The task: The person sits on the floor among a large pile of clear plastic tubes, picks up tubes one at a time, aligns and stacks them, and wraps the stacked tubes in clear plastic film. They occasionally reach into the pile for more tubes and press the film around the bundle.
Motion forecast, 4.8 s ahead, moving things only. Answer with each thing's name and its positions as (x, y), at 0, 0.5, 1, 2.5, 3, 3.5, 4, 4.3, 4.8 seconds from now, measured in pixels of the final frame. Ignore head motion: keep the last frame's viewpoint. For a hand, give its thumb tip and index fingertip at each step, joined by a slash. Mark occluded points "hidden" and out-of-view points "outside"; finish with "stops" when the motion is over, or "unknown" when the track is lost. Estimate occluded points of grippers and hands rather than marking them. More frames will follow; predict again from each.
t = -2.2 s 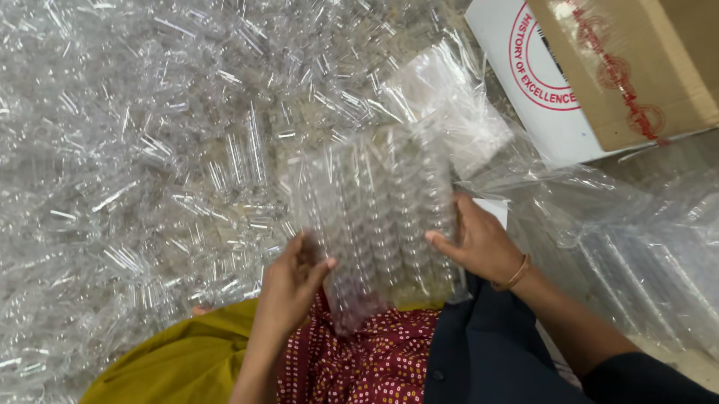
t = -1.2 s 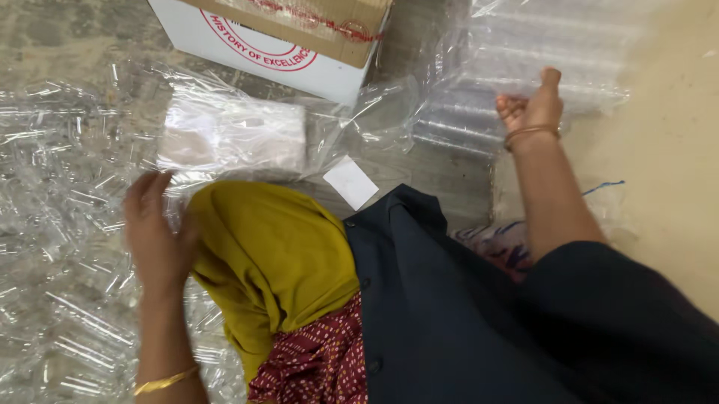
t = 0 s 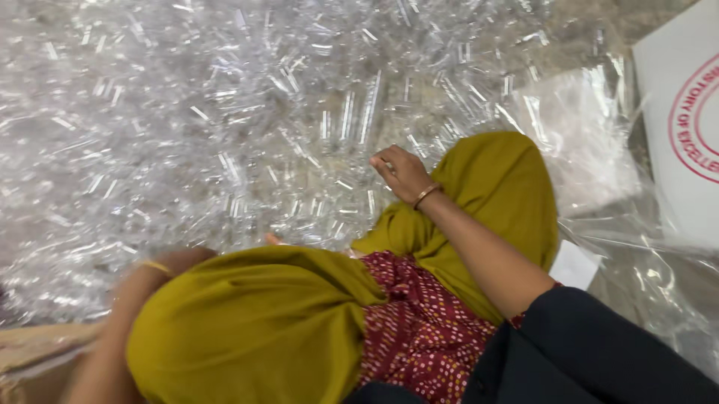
clear plastic bag: hidden (209, 214) (317, 169) (324, 182) (347, 188) (345, 185) (374, 151) (392, 99) (439, 100)
left hand: (224, 282)/(223, 279) (218, 208)/(208, 211) (296, 149)/(290, 147) (371, 187)/(365, 150) (397, 241)/(389, 232) (431, 179)/(411, 160) (393, 159)/(402, 148) (303, 109)/(320, 52) (463, 164)/(516, 92)
right hand: (372, 160)/(377, 159) (381, 146)/(375, 154) (363, 136)/(366, 126) (416, 143)/(427, 156) (449, 131)/(451, 133) (427, 153)/(409, 157) (422, 143)/(431, 144) (460, 117)/(483, 85) (410, 78)/(407, 58)

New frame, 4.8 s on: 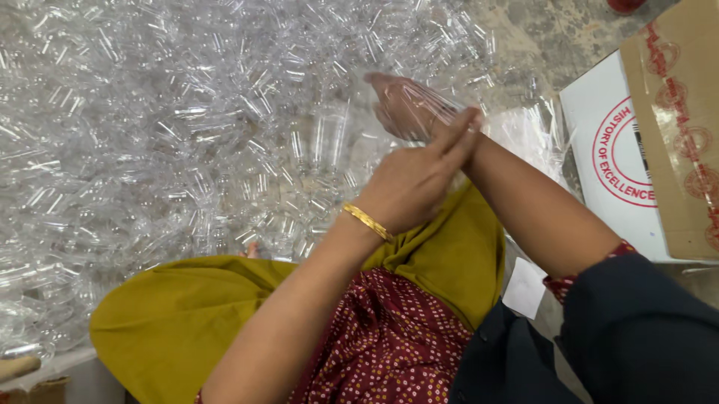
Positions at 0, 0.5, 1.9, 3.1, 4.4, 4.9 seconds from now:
clear plastic bag: (410, 123) (381, 113) (467, 247) (291, 310) (328, 348) (328, 348)
left hand: (437, 175)/(479, 111) (433, 184)/(481, 110) (370, 101)/(321, 47) (73, 280)/(27, 278) (203, 155)/(202, 148) (236, 156)/(242, 144)
right hand: (381, 106)/(377, 90) (334, 102)/(335, 55) (309, 170)/(318, 148) (479, 72)/(498, 66) (457, 37)/(465, 35) (345, 100)/(340, 76)

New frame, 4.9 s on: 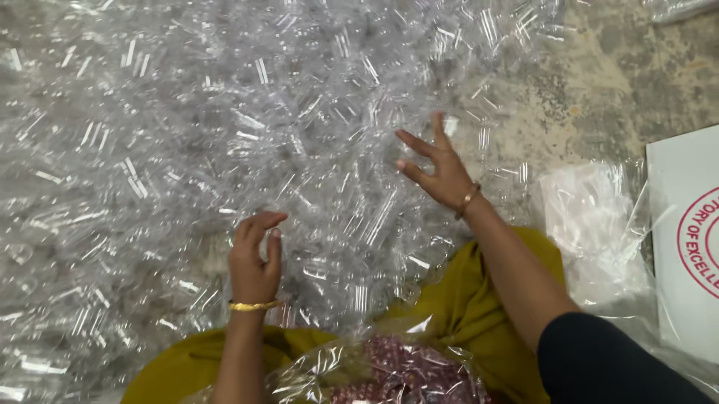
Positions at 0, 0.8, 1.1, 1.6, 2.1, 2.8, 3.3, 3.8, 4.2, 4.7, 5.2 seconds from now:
stack of clear plastic tubes: hidden (274, 207) (265, 232) (302, 280) (309, 310) (322, 323) (320, 326) (343, 325) (353, 315) (345, 308) (346, 317)
left hand: (273, 229)/(280, 216) (268, 205)/(270, 184) (259, 229)/(253, 210) (301, 280)/(287, 244) (290, 301)/(307, 270) (303, 304)/(330, 275) (301, 309)/(314, 278) (316, 318)/(311, 301) (324, 314)/(325, 287) (318, 309)/(326, 275) (326, 309)/(324, 271)
right hand: (403, 162)/(400, 131) (327, 294)/(333, 257) (323, 327)/(331, 285) (367, 298)/(357, 273) (398, 298)/(394, 271) (373, 361)/(358, 358) (398, 307)/(390, 293) (350, 365)/(348, 295) (365, 350)/(368, 289) (375, 328)/(372, 300) (380, 339)/(375, 286)

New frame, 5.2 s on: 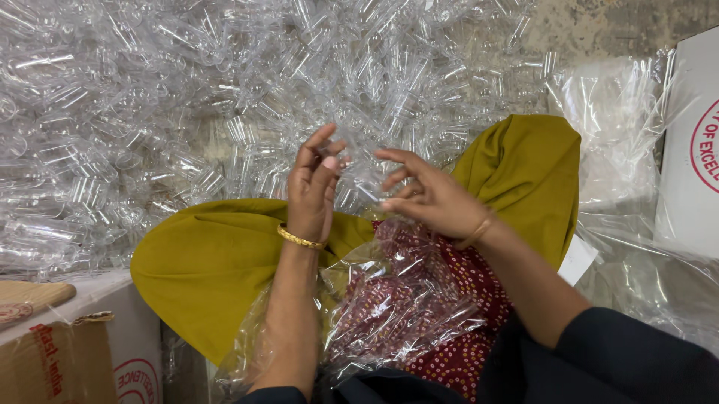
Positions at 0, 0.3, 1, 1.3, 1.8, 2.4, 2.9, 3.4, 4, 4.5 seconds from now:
stack of clear plastic tubes: (357, 174) (377, 167) (364, 179) (360, 173) (373, 176) (364, 183) (343, 193) (349, 191) (329, 114) (358, 187)
left hand: (338, 161)/(335, 129) (375, 177)/(362, 132) (375, 178)/(352, 133) (371, 177)/(347, 130) (374, 179)/(351, 125) (362, 164)/(350, 130) (327, 155)/(352, 130) (333, 155)/(352, 128) (309, 87)/(309, 63) (343, 151)/(367, 132)
right hand: (390, 194)/(386, 147) (403, 141)/(403, 102) (390, 183)/(386, 184) (383, 183)/(382, 185) (389, 159)/(388, 171) (369, 140)/(361, 137) (396, 142)/(401, 124) (431, 120)/(424, 116) (390, 240)/(388, 229) (414, 139)/(412, 104)

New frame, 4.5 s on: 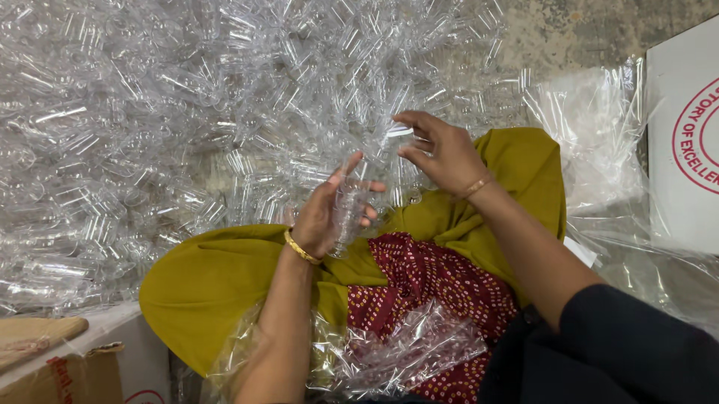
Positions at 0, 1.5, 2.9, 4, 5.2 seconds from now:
stack of clear plastic tubes: (351, 208) (352, 158) (342, 136) (311, 111) (314, 93)
left hand: (334, 175)/(357, 155) (355, 173)/(338, 125) (339, 160)/(320, 105) (315, 146)/(283, 94) (319, 141)/(293, 98)
right hand: (401, 159)/(397, 127) (447, 105)/(441, 94) (395, 89)/(402, 74) (339, 99)/(336, 89) (409, 53)/(424, 46)

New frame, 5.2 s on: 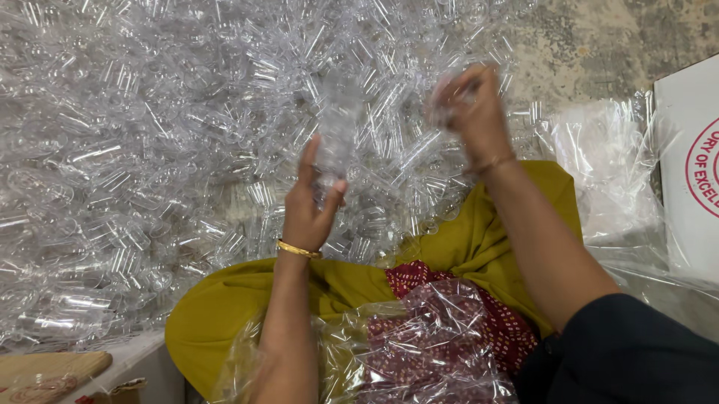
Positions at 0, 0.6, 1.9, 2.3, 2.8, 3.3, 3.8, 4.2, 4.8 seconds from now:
stack of clear plastic tubes: (337, 135) (306, 157) (370, 136) (379, 134) (389, 130) (391, 127) (392, 128) (385, 134) (391, 127)
left hand: (341, 181)/(316, 139) (301, 165)/(294, 133) (348, 149)/(366, 122) (360, 147)/(378, 124) (370, 148)/(390, 124) (370, 148)/(397, 132) (369, 145)/(397, 131) (371, 144)/(386, 121) (387, 171)/(392, 169)
right hand: (430, 97)/(443, 90) (366, 213)/(359, 205) (416, 227)/(407, 196) (427, 230)/(420, 198) (429, 231)/(423, 197) (429, 231)/(426, 192) stops

